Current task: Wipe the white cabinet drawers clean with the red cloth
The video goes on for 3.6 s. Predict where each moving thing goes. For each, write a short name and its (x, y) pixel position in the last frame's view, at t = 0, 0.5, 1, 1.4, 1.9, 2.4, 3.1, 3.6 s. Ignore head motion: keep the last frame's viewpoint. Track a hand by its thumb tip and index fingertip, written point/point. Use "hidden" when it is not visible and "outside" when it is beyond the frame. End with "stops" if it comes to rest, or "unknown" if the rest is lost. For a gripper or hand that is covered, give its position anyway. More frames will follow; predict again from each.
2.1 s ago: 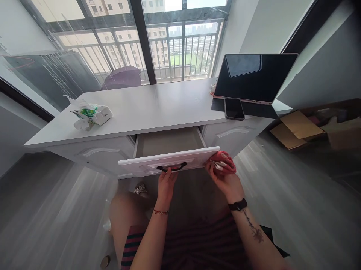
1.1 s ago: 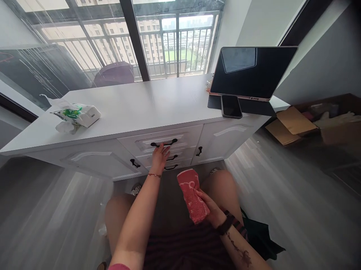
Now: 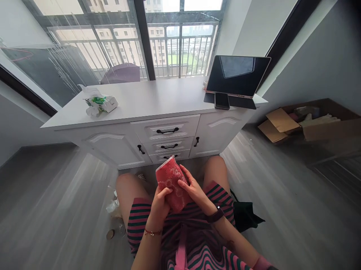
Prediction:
red patterned cloth: (173, 184) (170, 182) (170, 188) (170, 186) (192, 153) (190, 154) (197, 165) (191, 169)
white drawer with black handle: (169, 145) (169, 145) (169, 145) (169, 145) (169, 145) (169, 144) (171, 165) (171, 168)
left hand: (172, 189)/(169, 181) (168, 181)/(163, 173) (167, 178)/(168, 176) (168, 176)/(167, 174) (168, 154)/(166, 153) (167, 147)/(166, 148) (172, 166)/(169, 168) (174, 171)/(178, 173)
right hand: (178, 181)/(179, 165) (174, 189)/(173, 174) (175, 192)/(171, 179) (173, 191)/(170, 179) (193, 153)/(192, 152) (193, 159)/(192, 155) (201, 164)/(202, 169) (194, 170)/(192, 170)

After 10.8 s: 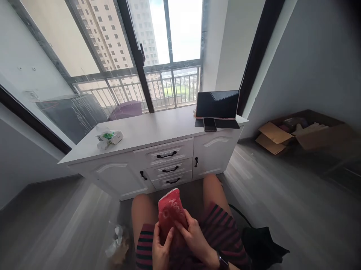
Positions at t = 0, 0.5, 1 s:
left hand: (172, 228)/(165, 222) (165, 226)/(165, 217) (177, 224)/(170, 202)
right hand: (176, 221)/(174, 215) (182, 221)/(179, 208) unknown

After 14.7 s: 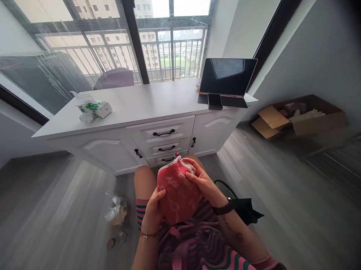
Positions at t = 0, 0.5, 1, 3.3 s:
red patterned cloth: (178, 191) (171, 195) (170, 183) (195, 161)
white drawer with black handle: (166, 147) (166, 147) (166, 147) (170, 170)
right hand: (187, 173)/(184, 160) (183, 173)/(183, 164) (178, 179)/(175, 165) (198, 161)/(196, 167)

